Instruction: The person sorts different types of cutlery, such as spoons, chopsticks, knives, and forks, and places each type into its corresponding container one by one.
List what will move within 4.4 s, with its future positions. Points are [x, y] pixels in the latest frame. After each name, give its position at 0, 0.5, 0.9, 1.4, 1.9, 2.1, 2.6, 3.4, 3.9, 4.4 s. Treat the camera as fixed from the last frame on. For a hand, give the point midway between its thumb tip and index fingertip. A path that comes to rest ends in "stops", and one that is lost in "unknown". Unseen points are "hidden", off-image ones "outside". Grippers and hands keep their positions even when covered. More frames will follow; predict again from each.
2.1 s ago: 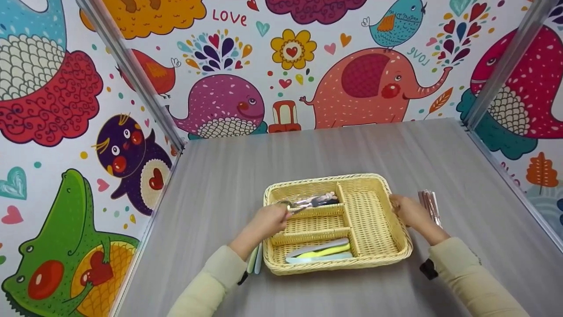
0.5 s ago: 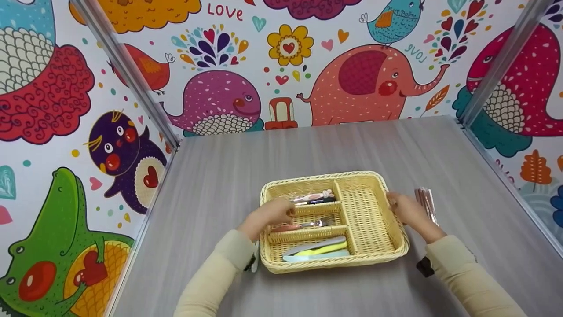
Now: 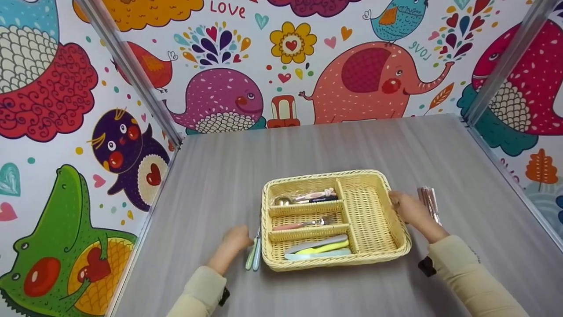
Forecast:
green-handled fork: [253, 248] [252, 248] [249, 237] [253, 194] [293, 192] [299, 201] [306, 220] stops

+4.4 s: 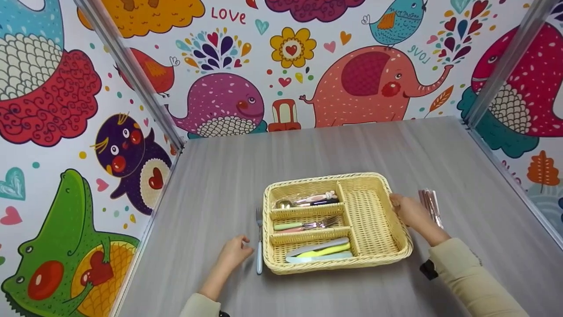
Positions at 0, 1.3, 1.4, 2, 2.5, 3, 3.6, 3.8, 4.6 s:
blue-handled fork: [259, 241] [252, 232] [246, 224] [296, 195] [310, 221] [307, 224] stops
left hand: [250, 250] [249, 258] [244, 250] [278, 214] [286, 225] [285, 227] [277, 203] [267, 199] [266, 198]
right hand: [390, 205] [390, 206] [391, 206] [390, 205] [390, 205] [392, 206] [391, 205] [392, 205] [429, 205]

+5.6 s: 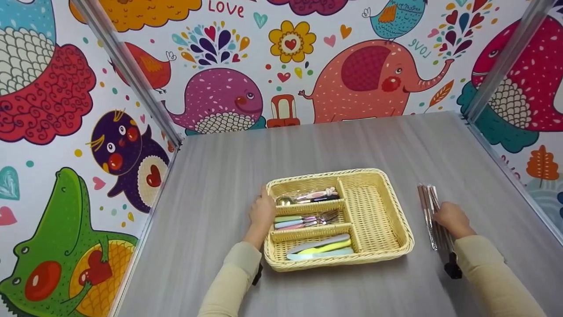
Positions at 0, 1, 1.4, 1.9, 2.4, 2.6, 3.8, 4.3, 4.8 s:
rose-gold metal chopsticks: [444, 218] [417, 186] [370, 210] [364, 215] [358, 221] stops
silver metal chopsticks: [437, 217] [437, 217] [437, 217] [437, 217] [437, 217] [437, 217] [438, 217] [433, 204] [428, 190]
right hand: [439, 222] [412, 185] [367, 206] unknown

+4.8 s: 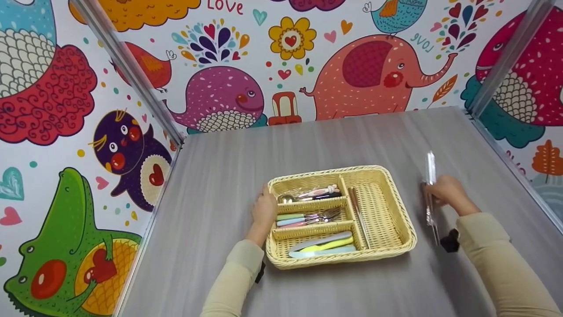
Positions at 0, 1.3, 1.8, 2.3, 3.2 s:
silver metal chopsticks: [430, 187] hidden [375, 214] stops

